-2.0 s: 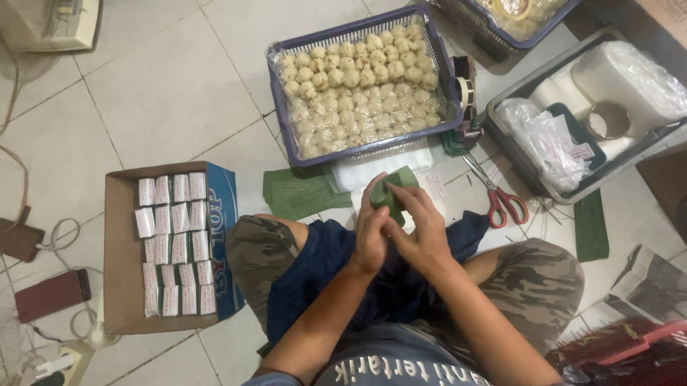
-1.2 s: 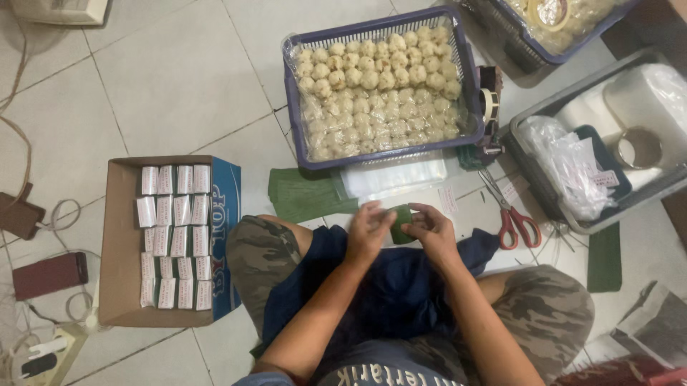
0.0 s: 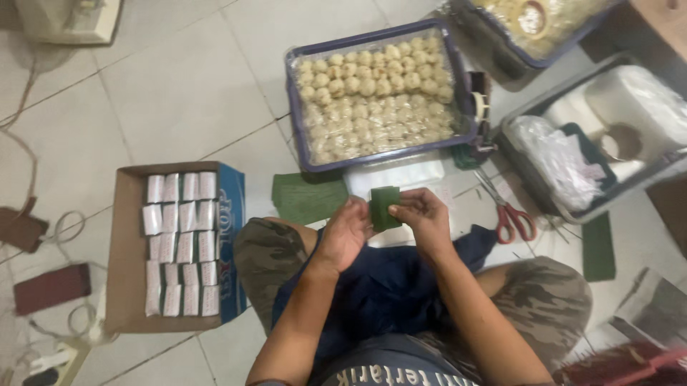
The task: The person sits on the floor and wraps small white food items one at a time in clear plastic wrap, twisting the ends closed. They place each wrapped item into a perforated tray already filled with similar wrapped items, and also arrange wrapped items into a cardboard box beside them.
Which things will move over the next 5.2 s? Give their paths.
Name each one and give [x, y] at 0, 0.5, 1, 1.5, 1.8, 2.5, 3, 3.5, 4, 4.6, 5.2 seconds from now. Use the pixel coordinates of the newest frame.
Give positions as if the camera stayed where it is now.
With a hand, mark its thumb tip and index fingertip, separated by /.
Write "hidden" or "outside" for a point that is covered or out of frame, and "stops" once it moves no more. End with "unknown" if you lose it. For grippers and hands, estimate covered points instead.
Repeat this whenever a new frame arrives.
green leaf-wrapped packet: [385, 208] [399, 217] [371, 228] [396, 218] [382, 220] [378, 232] [373, 224] [383, 219] [413, 228] [427, 212] [431, 211]
small printed paper label: [445, 197] [445, 197] [445, 197] [444, 197] [454, 196] [406, 223] [379, 224] [385, 208] hidden hidden hidden
clear plastic film piece: [360, 218] [393, 217] [366, 229] [387, 220] [375, 220] [375, 228] [372, 219] [380, 216] [417, 230] [415, 217] [417, 213]
left hand: [351, 204]/[360, 207] [397, 215]/[399, 201] [374, 227]/[369, 214] [394, 217]/[391, 202] [385, 216]/[378, 203] [384, 228]/[376, 195] [384, 218]/[372, 192] [383, 218]/[379, 195] [397, 223]/[397, 217] [409, 224]/[406, 215] [415, 227]/[412, 220]
right hand: [395, 211]/[401, 198] [417, 214]/[410, 210] [436, 202]/[436, 200] [441, 203]/[445, 198] [466, 192]/[466, 189] [411, 215]/[416, 205] [395, 223]/[394, 207] [395, 234]/[396, 210] [442, 210]/[441, 203] [477, 150]/[475, 151] [464, 176]/[461, 172]

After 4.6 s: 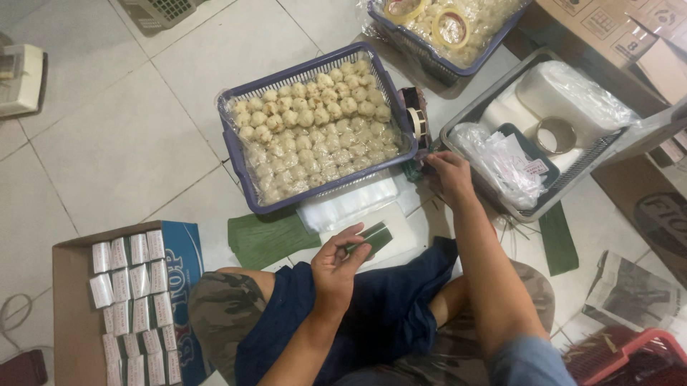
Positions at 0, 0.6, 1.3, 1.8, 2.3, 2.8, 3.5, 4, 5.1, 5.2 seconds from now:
green leaf-wrapped packet: [371, 240] [366, 245] [356, 273] [111, 303] [107, 325] [101, 321] stops
clear plastic film piece: [371, 240] [367, 239] [370, 260] [143, 283] hidden hidden hidden hidden hidden hidden
left hand: [366, 248]/[362, 240] [369, 253]/[363, 247] [368, 279]/[355, 259] [156, 277]/[136, 286] [132, 304]/[125, 301] [159, 276]/[124, 304] [394, 243]/[395, 238] [384, 233]/[379, 224] [353, 234]/[344, 227] [367, 247]/[359, 239]
right hand: [428, 158]/[427, 159] [418, 187]/[415, 183] [383, 260]/[374, 239] [324, 257]/[319, 217] [325, 266]/[319, 244] [348, 267]/[343, 247] [422, 217]/[421, 209] [410, 212]/[411, 204] [385, 226]/[384, 221] [378, 235]/[378, 224]

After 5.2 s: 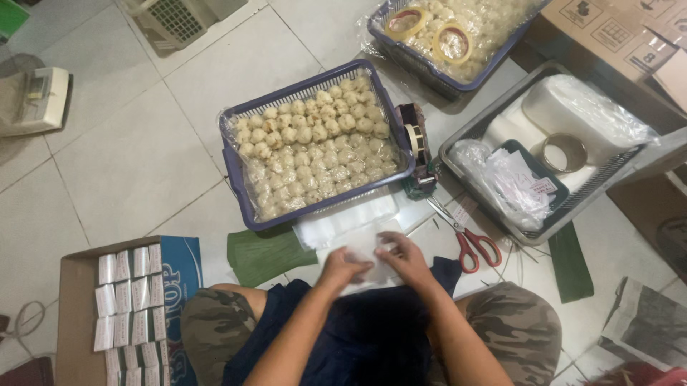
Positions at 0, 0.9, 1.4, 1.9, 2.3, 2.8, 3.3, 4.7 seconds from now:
translucent white wrapping sheet: [370, 255] [367, 112] [363, 112] [350, 193] [338, 240] [335, 271] [330, 250] [347, 260]
round white food ball: hidden hidden hidden [368, 189] [355, 249] [325, 270] [320, 265] [352, 270]
left hand: [370, 264]/[363, 255] [380, 138]/[383, 118] [382, 139]/[382, 140] [359, 187]/[362, 183] [338, 256]/[345, 237] [317, 268]/[337, 232] [340, 265]/[341, 250] [355, 266]/[357, 253]
right hand: [380, 253]/[382, 240] [378, 265]/[378, 256] [372, 272]/[373, 263] [390, 237]/[390, 228] [355, 261]/[367, 233] [343, 272]/[341, 256] [342, 260]/[350, 240] [363, 266]/[362, 244]

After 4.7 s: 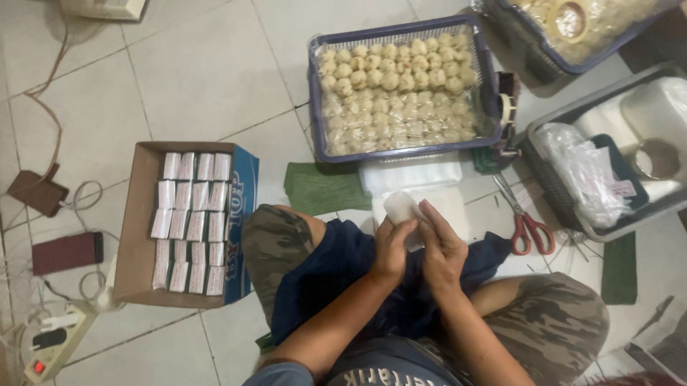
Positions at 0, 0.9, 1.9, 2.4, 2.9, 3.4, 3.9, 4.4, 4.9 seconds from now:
translucent white wrapping sheet: [404, 214] [398, 216] [417, 219] hidden hidden hidden hidden hidden hidden
round white food ball: [408, 225] [401, 225] [419, 217] hidden hidden hidden hidden hidden hidden
green banana leaf wrapper: [327, 187] [336, 189] [401, 222] [425, 206] [418, 203] [409, 218] [415, 227] [413, 187] [408, 185]
clear plastic film piece: hidden hidden hidden hidden hidden hidden [407, 180] [379, 187] [331, 201]
left hand: [411, 223]/[415, 211] [309, 191]/[306, 193] [376, 190]/[427, 194] [418, 205]/[417, 186] [400, 218]/[412, 187] [408, 217]/[406, 207] [386, 192]/[365, 186] [356, 182]/[356, 184] [311, 192]/[324, 182]
right hand: [422, 224]/[426, 203] [404, 220]/[401, 204] [419, 224]/[425, 205] [419, 222]/[423, 204] [408, 226]/[419, 200] [414, 227]/[420, 207] [419, 230]/[421, 211] [410, 187]/[416, 176] [412, 184]/[420, 179]

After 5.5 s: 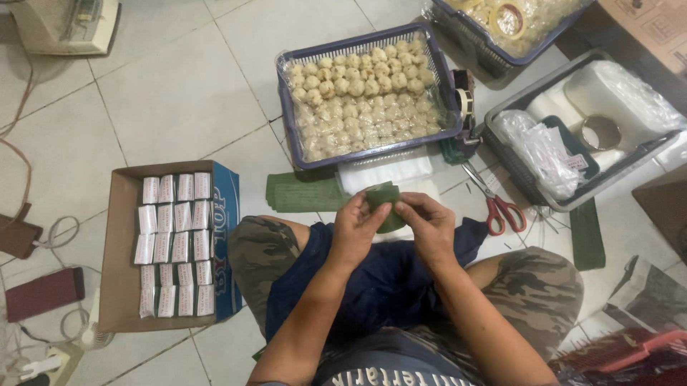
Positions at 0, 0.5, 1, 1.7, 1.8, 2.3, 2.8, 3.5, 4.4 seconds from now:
green banana leaf wrapper: [384, 207] [365, 228] [382, 229] [365, 220] [363, 220] [356, 230] [348, 225] [389, 232] [403, 203]
clear plastic film piece: [382, 209] [362, 229] [377, 232] [362, 222] [361, 221] [357, 230] [349, 225] [391, 232] [398, 210]
small printed paper label: [492, 180] [492, 180] [488, 176] [483, 170] [468, 190] [383, 223] [357, 226] hidden hidden
left hand: [386, 208]/[384, 190] [369, 224]/[363, 211] [384, 227]/[379, 211] [370, 215]/[365, 200] [368, 214]/[363, 199] [366, 227]/[358, 201] [363, 216]/[350, 199] [375, 224]/[376, 220] [393, 221]/[389, 211]
right hand: [400, 206]/[399, 198] [403, 216]/[401, 213] [486, 184]/[508, 190] [485, 179]/[487, 172] [465, 194]/[462, 191] [390, 221]/[390, 208] [378, 230]/[382, 208] [407, 224]/[411, 204] [470, 157]/[473, 157]

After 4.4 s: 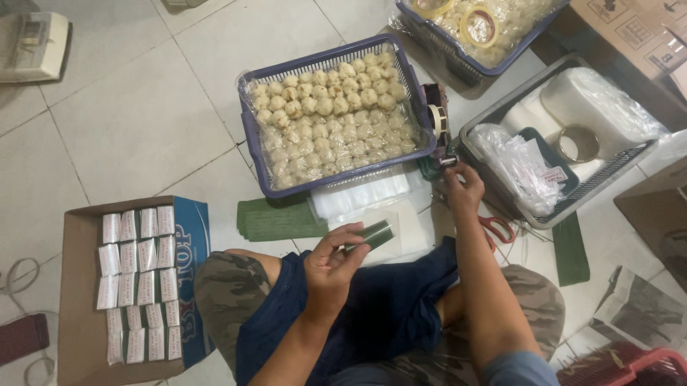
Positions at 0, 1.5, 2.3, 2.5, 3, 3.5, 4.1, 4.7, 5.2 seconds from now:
green banana leaf wrapper: [370, 237] [205, 269] [175, 280] [168, 283] stops
clear plastic film piece: [370, 237] [220, 260] hidden hidden hidden hidden hidden hidden hidden
left hand: [366, 249]/[361, 239] [234, 266]/[217, 264] [213, 263]/[201, 256] [341, 241]/[347, 235] [385, 235]/[373, 230] [384, 239]/[369, 235] [375, 234]/[373, 231] [362, 234]/[365, 225] [344, 234]/[345, 232]
right hand: [448, 167]/[452, 167] [329, 258]/[326, 215] [416, 212]/[417, 202] [448, 211]/[448, 205] [410, 219]/[409, 214] [384, 232]/[386, 213] [381, 237]/[382, 239] [382, 236]/[385, 230] [406, 217]/[401, 216]

